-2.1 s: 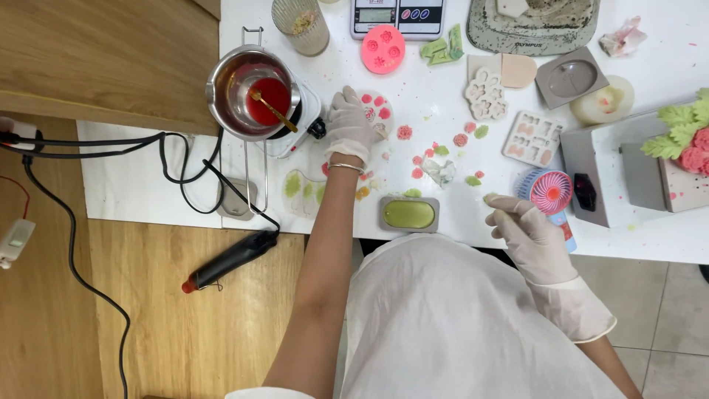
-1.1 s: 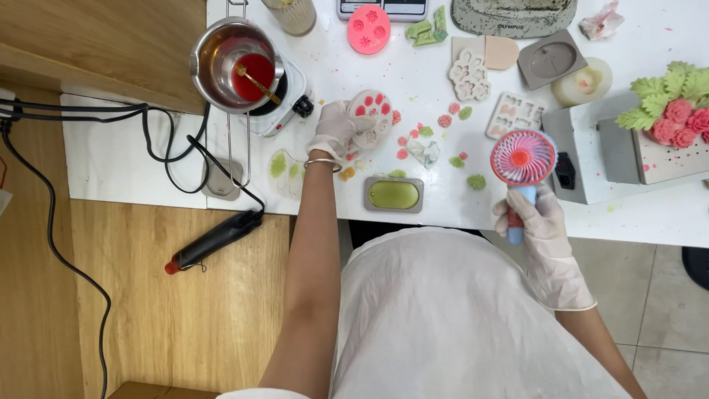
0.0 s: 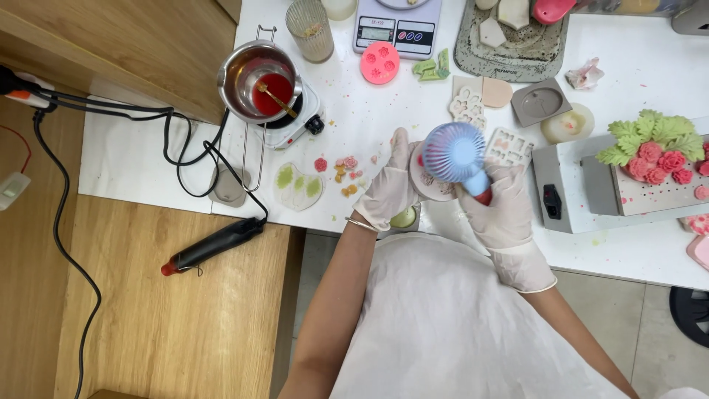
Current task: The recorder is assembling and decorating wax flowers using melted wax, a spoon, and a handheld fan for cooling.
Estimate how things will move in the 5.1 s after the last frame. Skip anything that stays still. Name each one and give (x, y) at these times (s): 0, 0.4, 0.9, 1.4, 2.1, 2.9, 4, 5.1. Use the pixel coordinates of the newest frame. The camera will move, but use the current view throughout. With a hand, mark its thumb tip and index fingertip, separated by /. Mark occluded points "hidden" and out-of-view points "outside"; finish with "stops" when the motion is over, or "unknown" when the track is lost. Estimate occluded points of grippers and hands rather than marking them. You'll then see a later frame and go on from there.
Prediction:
blue and pink handheld fan: (458, 158) (445, 163) (438, 168) (462, 147) (466, 153) (471, 153) (507, 153) (538, 230)
round white silicone flower mold: (430, 174) (415, 173) (425, 176) (431, 164) (435, 167) (440, 167) (449, 168) (505, 245)
left hand: (403, 135)/(438, 149) (386, 131)/(429, 142) (402, 133)/(435, 146) (400, 126)/(437, 137) (402, 130)/(436, 139) (408, 133)/(442, 142) (436, 146)/(440, 144) (510, 232)/(503, 223)
right hand: (459, 185)/(489, 160) (449, 195)/(472, 173) (446, 198)/(467, 178) (455, 186)/(474, 167) (462, 185)/(479, 167) (469, 188)/(483, 170) (498, 183)/(517, 169) (541, 260)/(552, 233)

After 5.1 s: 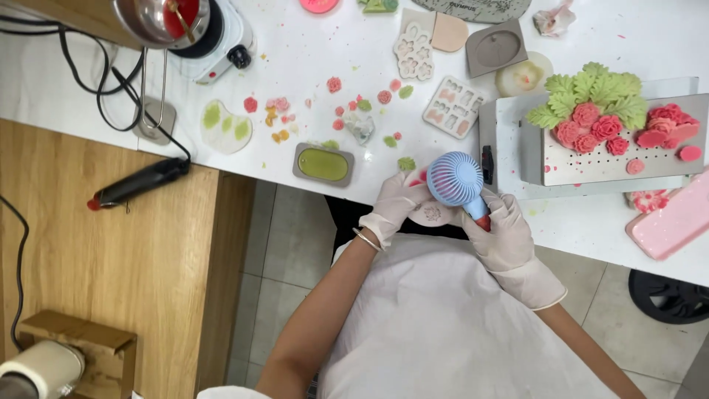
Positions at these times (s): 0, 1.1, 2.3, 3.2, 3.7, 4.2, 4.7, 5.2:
blue and pink handheld fan: (459, 185) (403, 143) (451, 144) (458, 154) (429, 126) stops
round white silicone flower mold: (430, 199) (381, 159) (406, 153) (396, 161) (398, 159) (396, 169) (403, 172) (412, 178)
tiny red wax flower: hidden (379, 133) (396, 129) (390, 138) (396, 137) (400, 142) (409, 147) (415, 151)
red wax rose: hidden (393, 139) (410, 130) (403, 139) (408, 137) (411, 146) (420, 151) (426, 154)
small red wax flower: hidden (367, 142) (387, 140) (380, 148) (386, 148) (387, 153) (395, 157) (401, 162)
red wax rose: hidden (362, 155) (387, 155) (380, 163) (386, 163) (384, 168) (390, 172) (397, 178)
left hand: (435, 186)/(434, 176) (364, 126)/(376, 125) (385, 120)/(397, 121) (381, 129)/(391, 136) (389, 130)/(401, 138) (390, 132)/(405, 140) (401, 136)/(408, 152) (405, 139)/(414, 154)
right hand: (460, 218)/(475, 189) (411, 178)/(437, 170) (450, 177)/(454, 177) (456, 181)/(471, 184) (414, 158)/(421, 139) (396, 157)/(409, 132) (403, 160)/(417, 137) (409, 165)/(421, 141)

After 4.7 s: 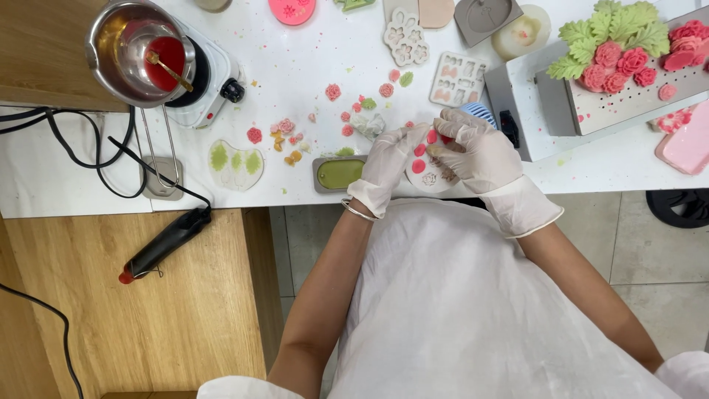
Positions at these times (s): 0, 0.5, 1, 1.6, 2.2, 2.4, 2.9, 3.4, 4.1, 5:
round white silicone flower mold: (433, 163) (443, 167) (447, 166) (450, 168) (450, 166) (449, 164) (435, 158) (348, 165) (338, 139) (372, 144)
tiny red wax flower: (432, 136) (440, 139) (447, 137) (452, 139) (456, 138) (456, 136) (454, 117) (374, 77) (331, 52) (331, 52)
red wax rose: (445, 137) (452, 139) (458, 138) (462, 140) (451, 136) (448, 135) (439, 132) (343, 143) (323, 121) (364, 120)
small red wax flower: (420, 150) (428, 153) (434, 154) (438, 156) (438, 154) (438, 151) (413, 147) (326, 166) (318, 151) (356, 151)
red wax rose: (419, 166) (428, 170) (434, 169) (438, 171) (437, 170) (438, 167) (415, 164) (335, 179) (331, 161) (367, 162)
left hand: (422, 127)/(430, 141) (429, 130)/(437, 141) (438, 129)/(441, 149) (442, 131)/(448, 145) (444, 130)/(451, 136) (441, 128)/(450, 139) (411, 125)/(424, 139) (314, 149)/(329, 149) (301, 131)/(317, 128) (348, 123)/(356, 117)
right hand: (431, 151)/(438, 124) (439, 154)/(442, 127) (445, 148)/(447, 126) (448, 149)/(454, 131) (449, 146)/(457, 130) (450, 147)/(455, 128) (459, 111)/(453, 112) (379, 68)/(377, 76) (341, 52)/(343, 41) (358, 131)/(367, 103)

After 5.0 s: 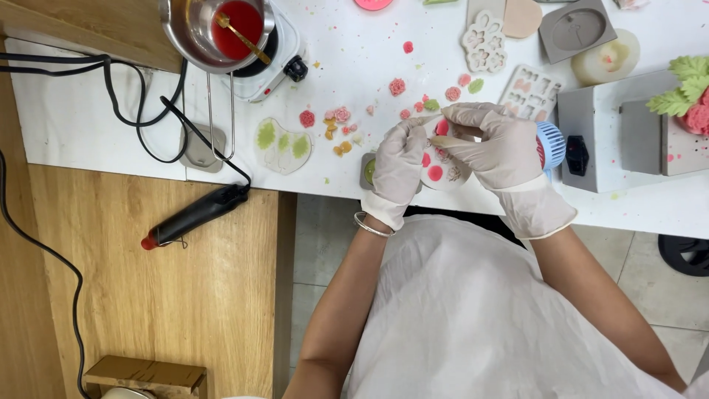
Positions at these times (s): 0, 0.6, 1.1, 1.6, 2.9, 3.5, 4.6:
round white silicone flower mold: (445, 155) (456, 151) (459, 152) (461, 154) (418, 138) (382, 105) (430, 83)
red wax rose: (441, 129) (447, 131) (452, 132) (457, 135) (440, 86) (422, 52) (422, 52)
small red wax flower: (425, 160) (442, 167) (445, 167) (448, 169) (402, 155) (368, 129) (418, 104)
red wax rose: (435, 173) (459, 173) (461, 172) (463, 175) (417, 161) (384, 128) hidden
left hand: (422, 129)/(428, 123) (427, 142)/(433, 129) (433, 143)/(435, 126) (435, 145)/(438, 129) (386, 130)/(394, 124) (346, 110)/(356, 99) (409, 110)/(412, 106)
right hand: (438, 141)/(451, 113) (443, 144)/(450, 115) (448, 151)/(459, 125) (449, 151)/(465, 125) (457, 78)/(453, 82) (434, 39)/(445, 39) (418, 119)/(424, 92)

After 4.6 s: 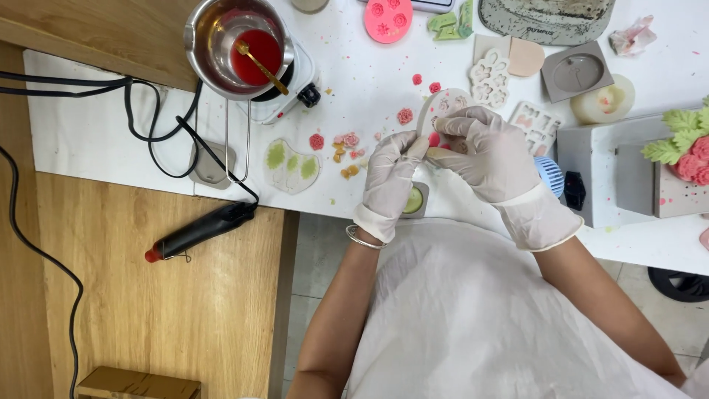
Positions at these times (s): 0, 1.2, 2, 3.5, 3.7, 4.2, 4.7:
round white silicone flower mold: (445, 120) (429, 122) (382, 116) (424, 111) (425, 111) (428, 111) (404, 110)
small red wax flower: (433, 139) (447, 119) (428, 107) stops
red wax rose: hidden (424, 143) (387, 139) (437, 137) (439, 137) (442, 135) (459, 124)
left hand: (424, 144)/(426, 138) (407, 130)/(401, 123) (366, 135)/(365, 125) (420, 144)/(405, 122) (425, 142)/(409, 122) (426, 139)/(412, 117) (385, 118)/(376, 105)
right hand: (433, 154)/(440, 128) (456, 115)/(451, 112) (446, 96)/(450, 94) (430, 152)/(440, 124) (433, 149)/(439, 124) (443, 145)/(442, 124) (470, 119)/(461, 119)

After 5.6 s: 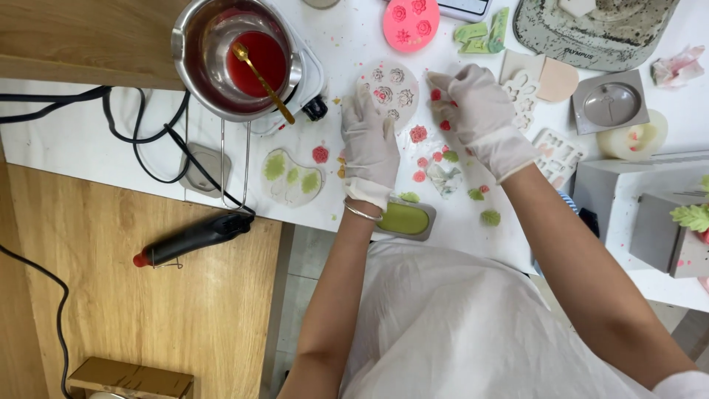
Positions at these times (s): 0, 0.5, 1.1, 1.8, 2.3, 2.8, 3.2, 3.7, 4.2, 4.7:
blue and pink handheld fan: (565, 206) (565, 206) (565, 206) (565, 206) (594, 245) (572, 238) (569, 236) (568, 219) (566, 213) (566, 213)
left hand: (389, 120)/(359, 85) (367, 196)/(357, 176) (392, 235)/(385, 221) (432, 153)/(416, 129) (459, 113)/(444, 91) (470, 116)/(455, 93) (467, 110)/(452, 96) (461, 101)/(453, 99) (475, 180)/(483, 169) (297, 158)/(283, 126)
right hand: (440, 104)/(435, 78) (439, 103)/(441, 90) (430, 104)/(427, 92) (576, 235)/(590, 228) (575, 267)/(564, 253) (559, 254)/(557, 257) (552, 256)/(570, 257) (551, 245)/(579, 240) (534, 179)/(504, 166) (348, 134)/(342, 125)

